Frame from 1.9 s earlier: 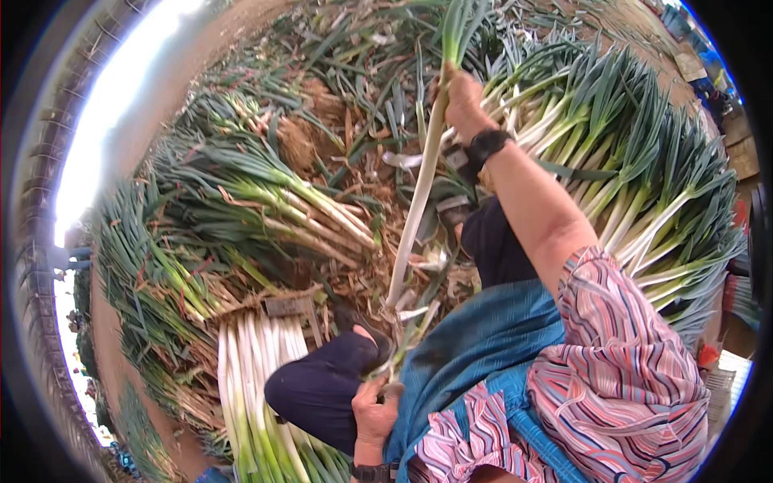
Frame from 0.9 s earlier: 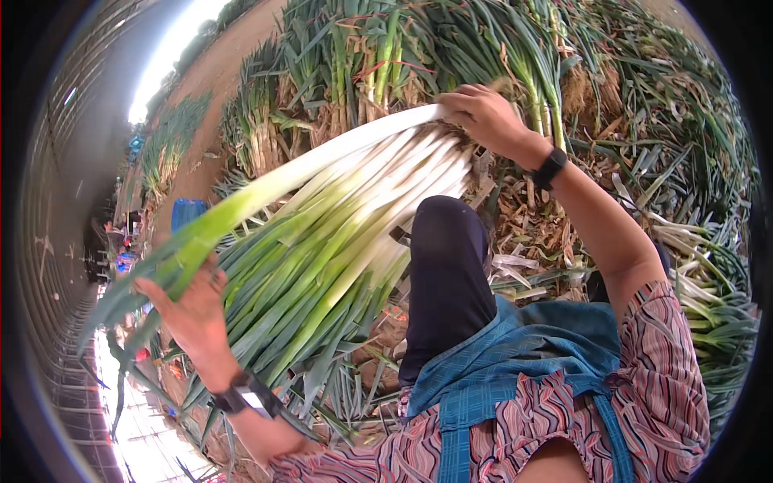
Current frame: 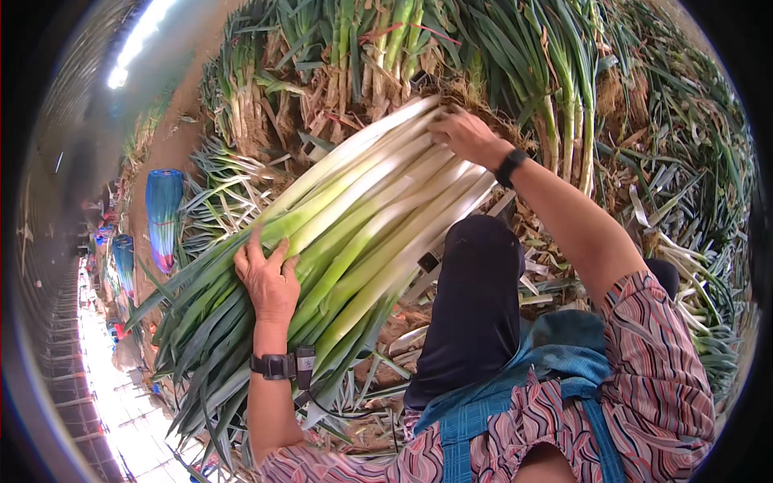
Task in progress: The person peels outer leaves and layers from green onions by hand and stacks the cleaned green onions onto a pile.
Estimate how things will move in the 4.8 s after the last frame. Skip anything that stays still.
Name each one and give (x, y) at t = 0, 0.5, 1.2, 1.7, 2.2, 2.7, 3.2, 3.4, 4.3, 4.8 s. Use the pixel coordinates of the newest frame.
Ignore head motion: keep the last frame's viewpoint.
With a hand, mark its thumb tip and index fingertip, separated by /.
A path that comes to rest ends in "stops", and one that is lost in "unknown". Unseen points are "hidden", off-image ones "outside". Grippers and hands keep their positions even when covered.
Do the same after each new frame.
long green onion: (320, 222) (334, 217) (416, 176) (416, 176) hidden hidden hidden hidden hidden hidden
long green onion: hidden hidden (541, 119) (554, 125) (586, 186) (620, 180) (640, 232) (666, 246) (673, 231) (669, 237)
left hand: (295, 263)/(287, 246) (302, 251)/(286, 231) (567, 251)/(570, 244) (586, 184)/(557, 168) (571, 186)/(567, 175) (638, 193)/(632, 184) (656, 193)/(654, 192) (685, 211)/(681, 207) (647, 266)/(652, 232) (641, 283)/(643, 282)
right hand: (441, 140)/(435, 132) (440, 148)/(434, 136) (546, 196)/(549, 200) (554, 235)/(555, 244) (576, 248)/(571, 262) (628, 199)/(625, 185) (667, 254)/(656, 262) (691, 204)/(672, 213) (699, 193)/(690, 180) (684, 201)/(681, 177)

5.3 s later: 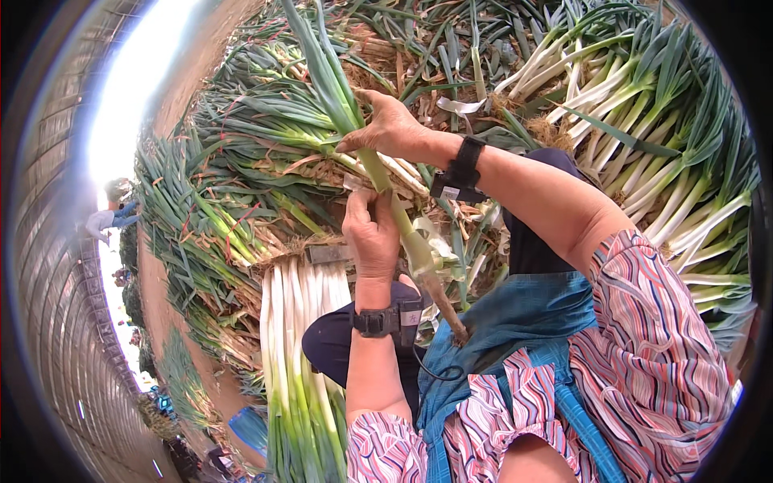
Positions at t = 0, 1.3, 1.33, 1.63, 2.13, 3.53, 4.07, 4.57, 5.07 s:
long green onion: (378, 175) (424, 123) (422, 123) (447, 117) (446, 124) (400, 133) (475, 120) (518, 115) (465, 76)
strip of onion skin: hidden hidden hidden hidden hidden hidden (441, 256) (442, 289) (397, 280)
left hand: (385, 197)/(377, 198) (420, 206)/(418, 195) (422, 198)/(422, 188) (445, 193)/(463, 194) (459, 243)/(463, 253) (394, 195)/(394, 189) (431, 230)/(422, 211) (427, 315)/(431, 335) (397, 295)/(363, 296)
right hand: (339, 147)/(356, 100) (380, 48)/(381, 57) (381, 43)/(376, 53) (423, 0)/(392, 22) (419, 6)/(388, 29) (373, 74)/(360, 77) (466, 4)/(450, 5) (533, 46)/(528, 48) (470, 13)/(474, 11)

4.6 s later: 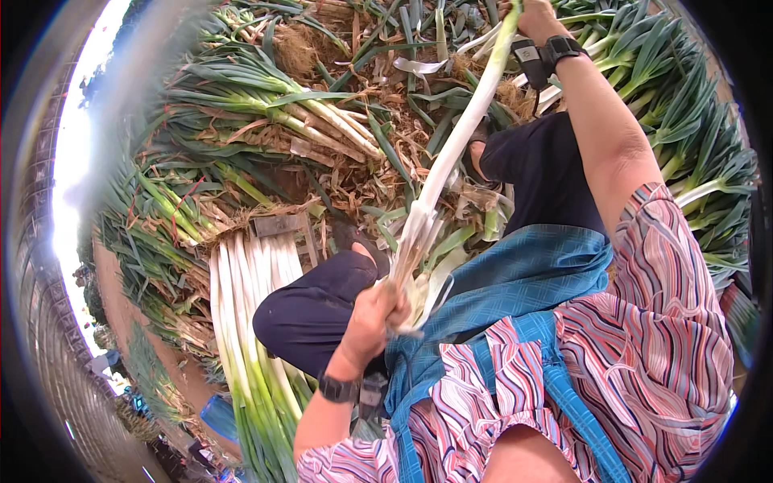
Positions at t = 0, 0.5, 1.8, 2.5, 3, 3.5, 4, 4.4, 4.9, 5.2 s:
long green onion: (493, 72) (441, 22) (276, 361) (251, 354) (257, 357) (259, 353) (255, 352) (252, 343) (260, 360) (261, 353)
strip of onion skin: (408, 256) (355, 246) hidden hidden hidden hidden hidden hidden hidden hidden
left hand: (392, 286)/(397, 309) (356, 263)/(317, 266) (278, 422)/(272, 417) (237, 394)/(225, 389) (248, 386)/(245, 385) (252, 384)/(247, 382) (217, 297)/(208, 295) (222, 289)/(217, 292) (233, 316)/(222, 312) (248, 381)/(240, 374)
right hand: (518, 5)/(511, 7) outside (246, 240)/(243, 243) (222, 255)/(214, 262) (228, 249)/(231, 254) (217, 239)/(218, 238) (239, 249)/(227, 245) (240, 248)/(220, 246) stops

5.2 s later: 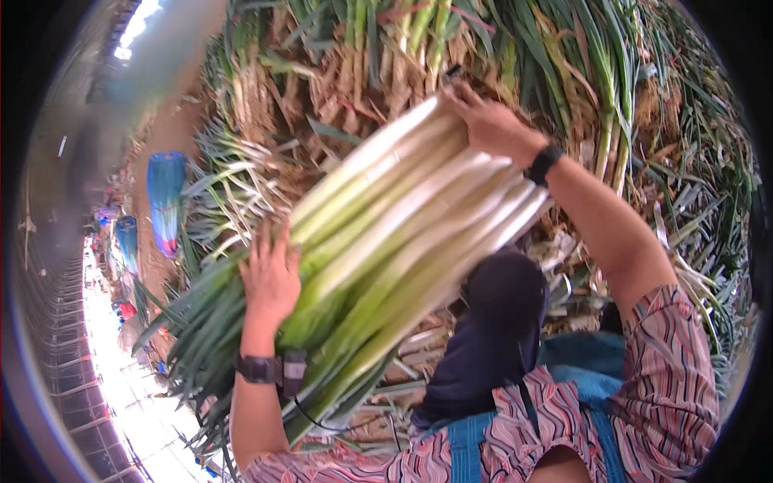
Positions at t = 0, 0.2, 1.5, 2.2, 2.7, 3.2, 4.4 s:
long green onion: (308, 208) (300, 195) (298, 193) (298, 193) (298, 193) (298, 193) hidden
left hand: (294, 247)/(283, 221) (283, 236)/(263, 209) (356, 286)/(336, 270) (378, 294)/(329, 270) (360, 323)/(293, 256) (335, 283)/(313, 264) (625, 275)/(615, 265)
right hand: (475, 127)/(444, 91) (469, 120)/(436, 84) (480, 179)/(479, 166) (455, 176)/(452, 129) (457, 175)/(450, 138) (545, 167)/(547, 152) (644, 241)/(646, 236)

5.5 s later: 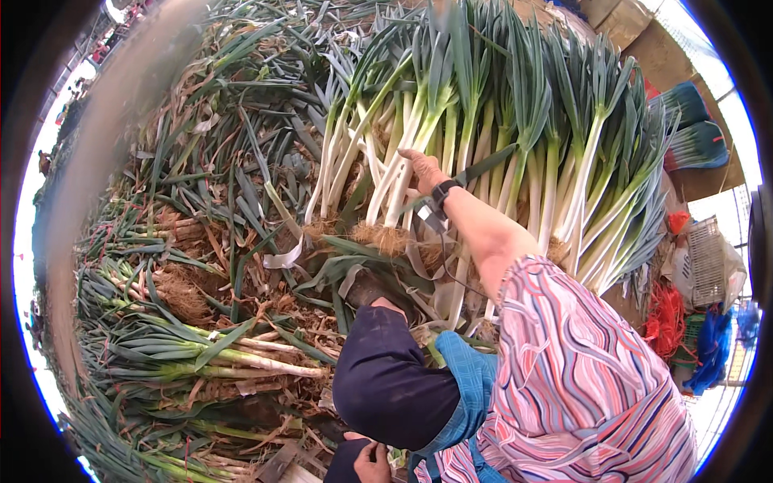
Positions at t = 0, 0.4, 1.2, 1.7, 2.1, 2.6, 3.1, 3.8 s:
thick leafy green onion: (424, 133) (357, 230) hidden outside outside outside outside outside
left hand: (375, 442)/(374, 442) (226, 366)/(240, 353) unknown
right hand: (401, 153)/(404, 161) (320, 302)/(326, 299) (261, 478)/(243, 479) outside outside outside outside outside

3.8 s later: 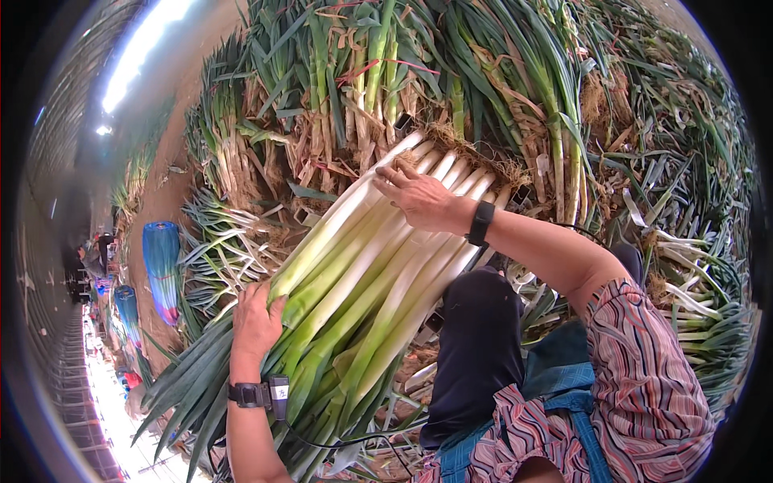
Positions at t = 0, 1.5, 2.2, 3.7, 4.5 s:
thick leafy green onion: (302, 263) (304, 257) (322, 225) hidden hidden
left hand: (281, 301)/(267, 286) (282, 283)/(272, 268) (279, 275)/(277, 270) (447, 234)/(430, 224) (713, 305)/(703, 301)
right hand: (407, 202)/(376, 178) (397, 190)/(375, 173) (602, 248)/(597, 222) (669, 327)/(662, 333) (626, 387)/(635, 384)

